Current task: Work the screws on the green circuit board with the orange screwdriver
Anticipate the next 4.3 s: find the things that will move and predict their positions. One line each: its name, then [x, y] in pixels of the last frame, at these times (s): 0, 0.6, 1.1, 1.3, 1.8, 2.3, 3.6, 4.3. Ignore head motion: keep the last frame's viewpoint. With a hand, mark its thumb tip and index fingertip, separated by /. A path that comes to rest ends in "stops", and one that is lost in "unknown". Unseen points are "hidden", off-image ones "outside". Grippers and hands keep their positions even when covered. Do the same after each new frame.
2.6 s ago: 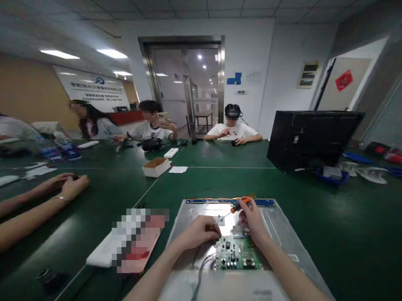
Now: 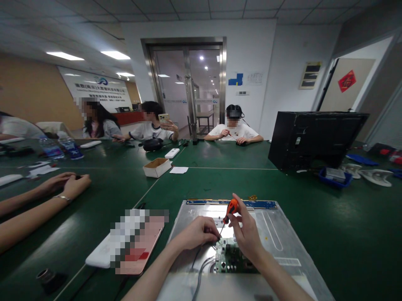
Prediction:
orange-handled screwdriver: [228, 215] [225, 217] [222, 213] [219, 208] [218, 212] [217, 217] [222, 217] [223, 216]
right hand: [230, 215]/[231, 195] [227, 219]/[226, 199] [221, 217]/[216, 200] [218, 213]/[213, 198] [218, 216]/[213, 210] [220, 221]/[211, 215] [221, 221]/[215, 213] [224, 221]/[215, 213]

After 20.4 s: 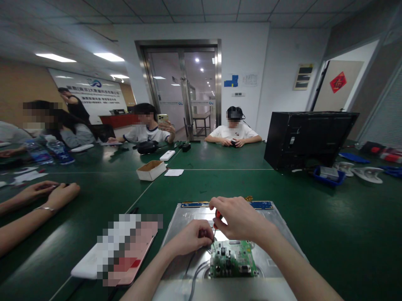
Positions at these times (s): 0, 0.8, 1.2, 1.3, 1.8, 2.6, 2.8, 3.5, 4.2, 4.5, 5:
right hand: [218, 220]/[212, 213] [217, 220]/[210, 212] [216, 222]/[212, 215] [218, 223]/[211, 215] [214, 221]/[212, 214] [209, 218]/[213, 216] [212, 221]/[210, 216] [215, 223]/[208, 213] [213, 219]/[209, 210] [207, 218]/[214, 213] [210, 222]/[212, 215]

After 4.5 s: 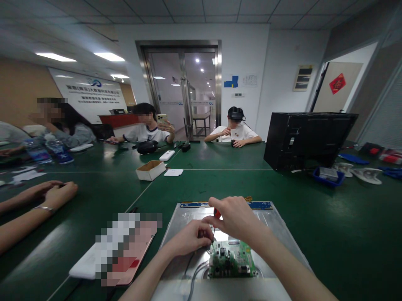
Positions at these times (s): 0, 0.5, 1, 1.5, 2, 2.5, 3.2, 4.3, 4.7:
right hand: [206, 218]/[213, 213] [209, 222]/[212, 215] [212, 223]/[208, 213] [211, 219]/[209, 213] [207, 217]/[213, 214] [207, 220]/[212, 215] [208, 219]/[213, 215] [214, 221]/[209, 213] [210, 216]/[214, 215]

